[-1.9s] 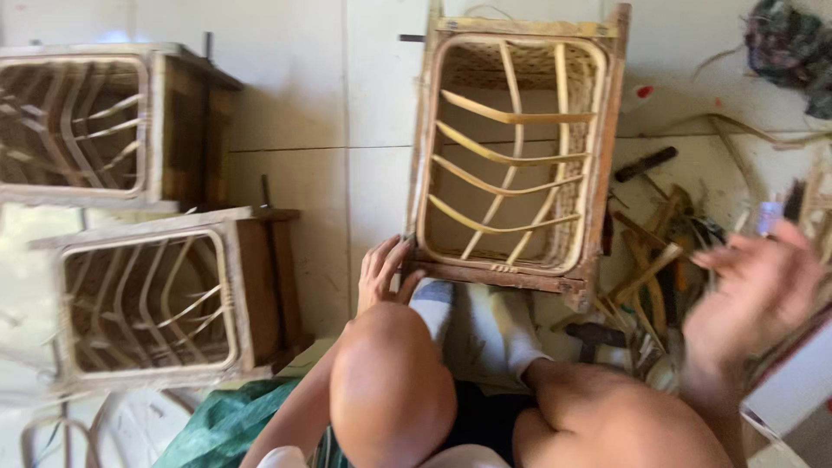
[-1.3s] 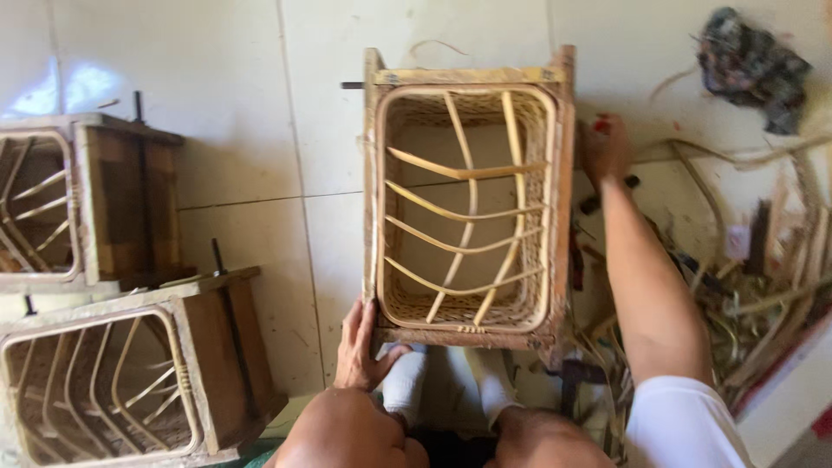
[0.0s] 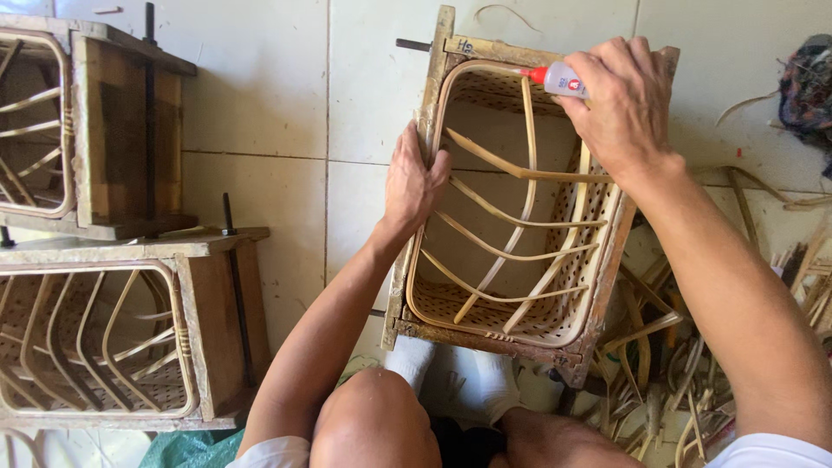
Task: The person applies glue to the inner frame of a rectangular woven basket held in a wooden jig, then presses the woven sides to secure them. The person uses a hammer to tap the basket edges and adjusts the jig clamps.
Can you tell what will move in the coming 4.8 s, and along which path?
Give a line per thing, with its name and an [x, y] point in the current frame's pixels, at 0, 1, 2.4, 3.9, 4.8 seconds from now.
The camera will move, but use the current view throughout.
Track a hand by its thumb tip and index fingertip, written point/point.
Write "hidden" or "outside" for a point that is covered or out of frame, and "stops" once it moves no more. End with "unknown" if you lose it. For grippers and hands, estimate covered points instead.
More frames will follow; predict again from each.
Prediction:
small glue bottle with red nozzle: [562, 79] [556, 73] [656, 94] [634, 218] [618, 266]
left hand: [443, 153]/[411, 121] [441, 154]/[411, 123] [436, 152]/[415, 129] [412, 326]/[384, 276] [409, 325]/[384, 277]
right hand: [563, 98]/[572, 72] [572, 85]/[577, 70] [661, 104]/[671, 90] [628, 208]/[626, 222] [613, 253]/[610, 265]

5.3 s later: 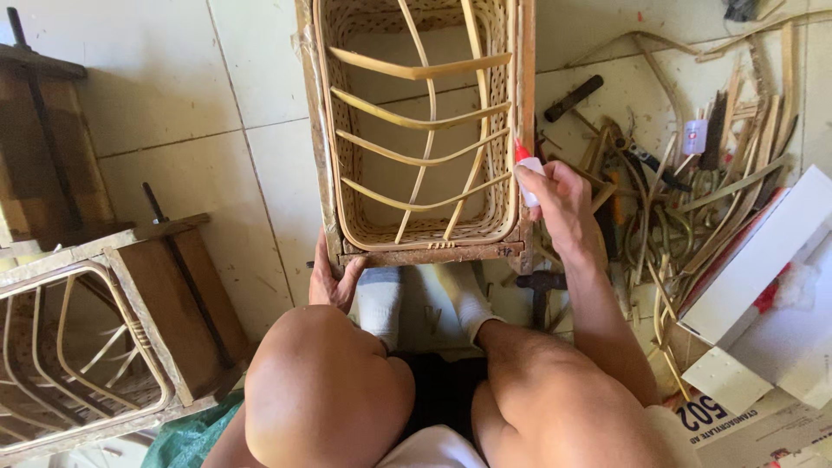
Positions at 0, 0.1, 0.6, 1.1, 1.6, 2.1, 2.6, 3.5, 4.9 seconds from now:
small glue bottle with red nozzle: [528, 177] [529, 179] [525, 214] [527, 246] [526, 263] [519, 238] [527, 237] [462, 237] [409, 243]
left hand: [362, 259]/[328, 223] [362, 259]/[327, 223] [359, 258]/[329, 222] [359, 255]/[327, 219] [374, 267]/[318, 212] [371, 251]/[313, 201] stops
right hand: [528, 174]/[531, 183] [526, 174]/[529, 184] [523, 211]/[525, 219] [525, 243]/[525, 252] [515, 273]/[533, 246] [517, 251]/[525, 221] [528, 246]/[533, 222] [464, 251]/[466, 223] [413, 255]/[416, 233]

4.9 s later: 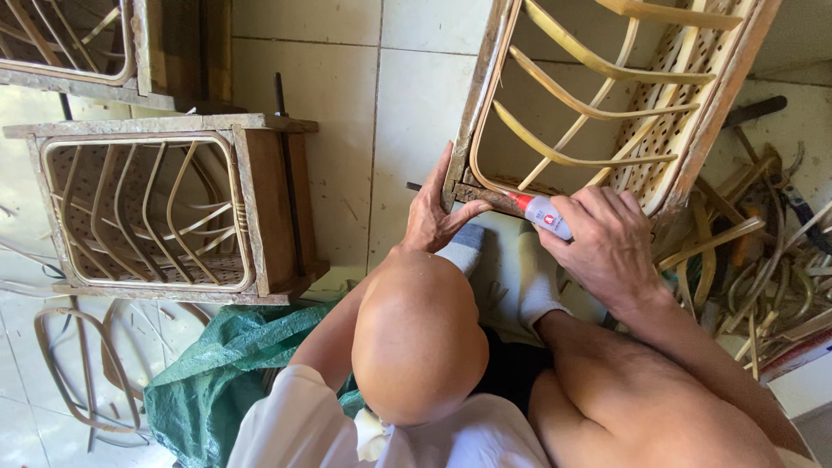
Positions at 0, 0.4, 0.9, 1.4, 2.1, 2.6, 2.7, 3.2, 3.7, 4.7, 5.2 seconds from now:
small glue bottle with red nozzle: [545, 216] [549, 213] [527, 85] [505, 87] [507, 67] [531, 20] [528, 21] [527, 9] outside hidden hidden
left hand: [489, 208]/[446, 143] [489, 208]/[448, 142] [474, 171]/[452, 135] [475, 170]/[452, 136] [473, 170]/[452, 135] [474, 174]/[454, 140] [475, 174]/[453, 140] [475, 176]/[454, 141] stops
right hand: [543, 230]/[558, 208] [546, 224]/[560, 204] [547, 69]/[531, 60] [523, 63]/[502, 62] [519, 35]/[510, 35] outside outside outside outside unknown

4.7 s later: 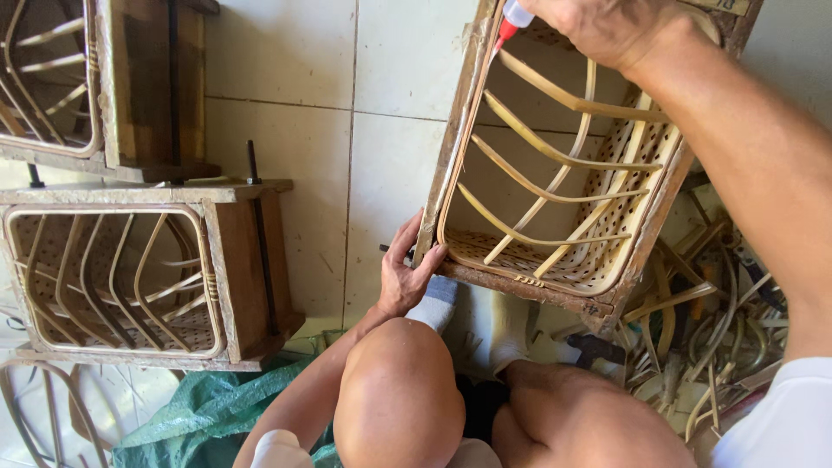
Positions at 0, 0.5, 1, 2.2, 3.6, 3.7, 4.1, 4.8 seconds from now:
small glue bottle with red nozzle: hidden hidden hidden [656, 11] [745, 55] [738, 51] [766, 64] [678, 158]

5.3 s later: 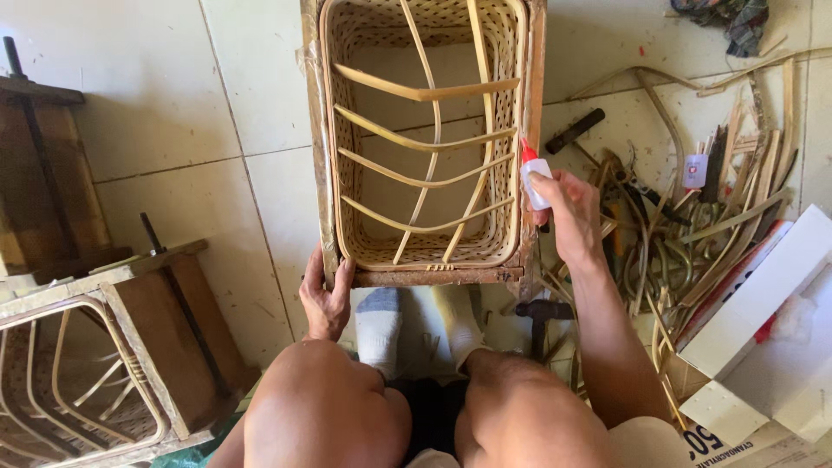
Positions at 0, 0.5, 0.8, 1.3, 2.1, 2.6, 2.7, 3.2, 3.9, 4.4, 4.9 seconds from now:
small glue bottle with red nozzle: [536, 179] [531, 225] [533, 232] [528, 281] [533, 294] [525, 292] [517, 290] [497, 288] [468, 285] [444, 280] [427, 279]
left hand: [346, 261]/[329, 237] [344, 262]/[327, 237] [342, 265]/[326, 240] [338, 263]/[322, 238] [361, 276]/[333, 231] [361, 277]/[332, 229] [361, 281]/[332, 228] [361, 280]/[329, 226] [360, 290]/[329, 224] stops
right hand: [541, 181]/[534, 189] [536, 224]/[530, 226] [535, 234]/[531, 239] [530, 281]/[525, 282] [531, 305]/[540, 281] [527, 304]/[532, 280] [521, 303]/[525, 278] [502, 301]/[503, 277] [473, 297]/[472, 276] [450, 294]/[448, 271] [431, 293]/[433, 271]

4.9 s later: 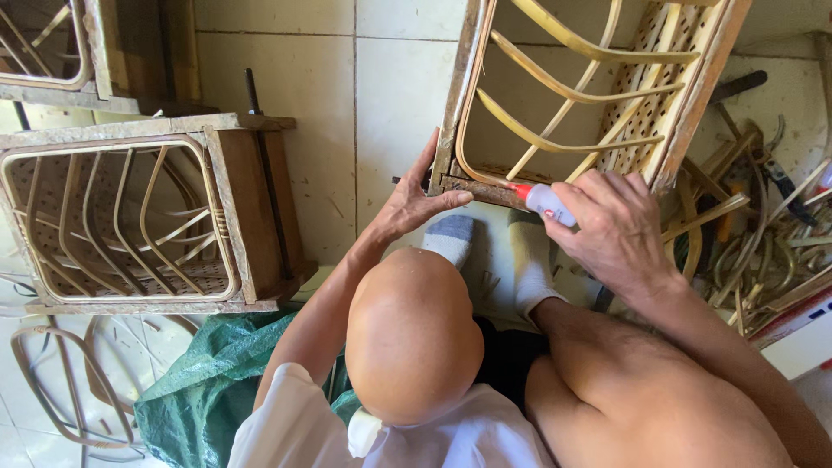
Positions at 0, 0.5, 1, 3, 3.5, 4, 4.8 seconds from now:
small glue bottle with red nozzle: [547, 203] [525, 71] [486, 71] hidden hidden outside outside
left hand: [469, 198]/[440, 126] [457, 169]/[432, 132] [455, 167]/[431, 131] [459, 175]/[434, 137] [458, 183]/[433, 145] [458, 181]/[436, 142] [452, 183]/[434, 150]
right hand: [547, 220]/[558, 195] [537, 63]/[524, 46] [501, 50]/[482, 46] unknown

